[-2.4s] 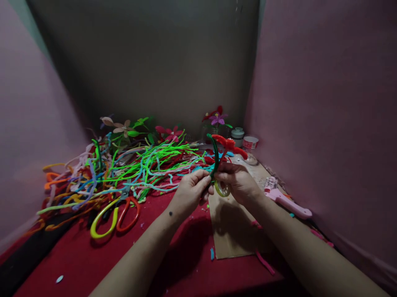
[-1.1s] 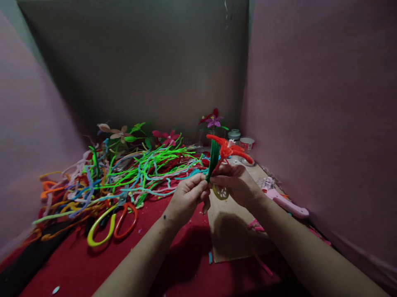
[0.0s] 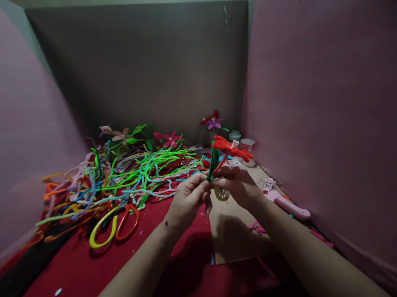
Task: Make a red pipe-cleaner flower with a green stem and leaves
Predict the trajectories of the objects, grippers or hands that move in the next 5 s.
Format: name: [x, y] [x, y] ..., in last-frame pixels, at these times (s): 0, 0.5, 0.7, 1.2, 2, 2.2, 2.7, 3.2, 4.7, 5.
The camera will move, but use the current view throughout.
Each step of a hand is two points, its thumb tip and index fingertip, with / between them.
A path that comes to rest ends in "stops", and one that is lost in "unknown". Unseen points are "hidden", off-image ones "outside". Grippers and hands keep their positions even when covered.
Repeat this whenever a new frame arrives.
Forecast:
small roll of clear tape: [221, 192] [230, 199] [226, 196] [219, 195] [222, 194] [219, 193] [228, 199] [228, 198] [222, 196] [226, 197]
left hand: [210, 182]/[211, 188] [212, 194]/[215, 200] [211, 188]/[214, 197] [208, 188]/[211, 184] [212, 189]/[212, 192] [210, 185]/[211, 190] [206, 181]/[205, 188] [208, 183]/[207, 191] [212, 185]/[213, 187] [211, 187]/[209, 195]
right hand: [212, 184]/[210, 178] [217, 191]/[213, 184] [214, 186]/[213, 181] [210, 180]/[208, 182] [213, 187]/[216, 183] [211, 183]/[214, 180] [211, 189]/[213, 185] [212, 185]/[213, 180] [211, 180]/[210, 180] [211, 185]/[213, 183]

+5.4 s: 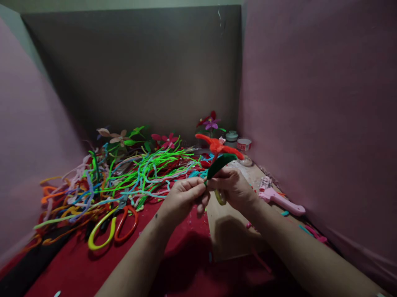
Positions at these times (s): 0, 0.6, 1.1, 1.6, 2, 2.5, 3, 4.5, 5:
small roll of clear tape: [221, 196] [222, 194] [224, 196] [221, 198] [218, 194] [217, 187] [218, 189] [211, 199] [214, 197]
left hand: [208, 188]/[208, 195] [208, 185]/[207, 194] [208, 188]/[208, 197] [208, 189]/[212, 200] [206, 181]/[205, 189] [202, 179]/[202, 188] [199, 178]/[199, 185] [202, 180]/[198, 190] [198, 181]/[198, 188]
right hand: [208, 184]/[209, 183] [210, 187]/[212, 182] [215, 196]/[212, 183] [210, 188]/[211, 186] [212, 186]/[205, 176] [216, 194]/[209, 176] [218, 186]/[210, 183] [215, 186]/[211, 183] [209, 183]/[208, 181]

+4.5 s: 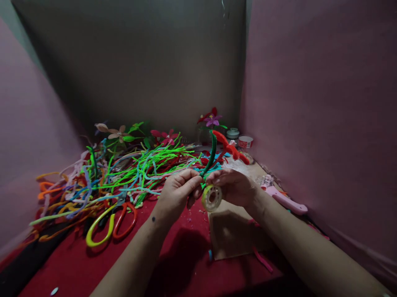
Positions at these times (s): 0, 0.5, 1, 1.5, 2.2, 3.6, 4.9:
red pipe-cleaner flower with green leaf: [216, 154] [219, 154] [216, 152] [224, 158] [217, 154] [213, 152] [218, 155]
small roll of clear tape: [212, 196] [215, 195] [217, 194] [220, 194] [218, 188] stops
left hand: [203, 177]/[199, 188] [199, 178]/[199, 185] [203, 178]/[201, 188] [205, 187]/[207, 194] [203, 180]/[201, 188] [204, 177]/[203, 186] [208, 182]/[205, 187]
right hand: [217, 184]/[212, 180] [210, 181]/[209, 178] [212, 176]/[213, 181] [208, 184]/[205, 180] [207, 179]/[205, 177] [208, 178]/[209, 178] [210, 175]/[212, 178]

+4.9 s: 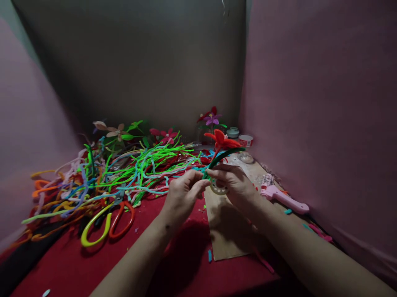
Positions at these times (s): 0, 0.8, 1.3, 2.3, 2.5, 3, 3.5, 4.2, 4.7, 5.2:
left hand: [207, 180]/[205, 185] [205, 180]/[205, 187] [202, 178]/[200, 186] [200, 175]/[200, 181] [201, 175]/[201, 181] [201, 175]/[203, 183] [205, 181]/[203, 178] [203, 177]/[201, 186] stops
right hand: [209, 172]/[212, 176] [207, 175]/[207, 177] [206, 175]/[203, 178] [205, 179]/[202, 178] [205, 180]/[202, 177] [207, 173]/[207, 179] stops

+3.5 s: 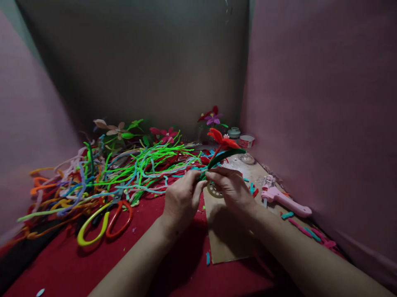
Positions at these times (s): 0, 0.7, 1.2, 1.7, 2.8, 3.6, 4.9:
red pipe-cleaner flower with green leaf: [219, 152] [216, 152] [217, 154] [219, 154] [220, 154] [211, 148] [216, 152]
left hand: [204, 182]/[203, 178] [202, 177]/[200, 187] [200, 180]/[200, 188] [200, 178]/[200, 186] [202, 181]/[203, 183] [201, 177]/[204, 183] [200, 179]/[202, 188]

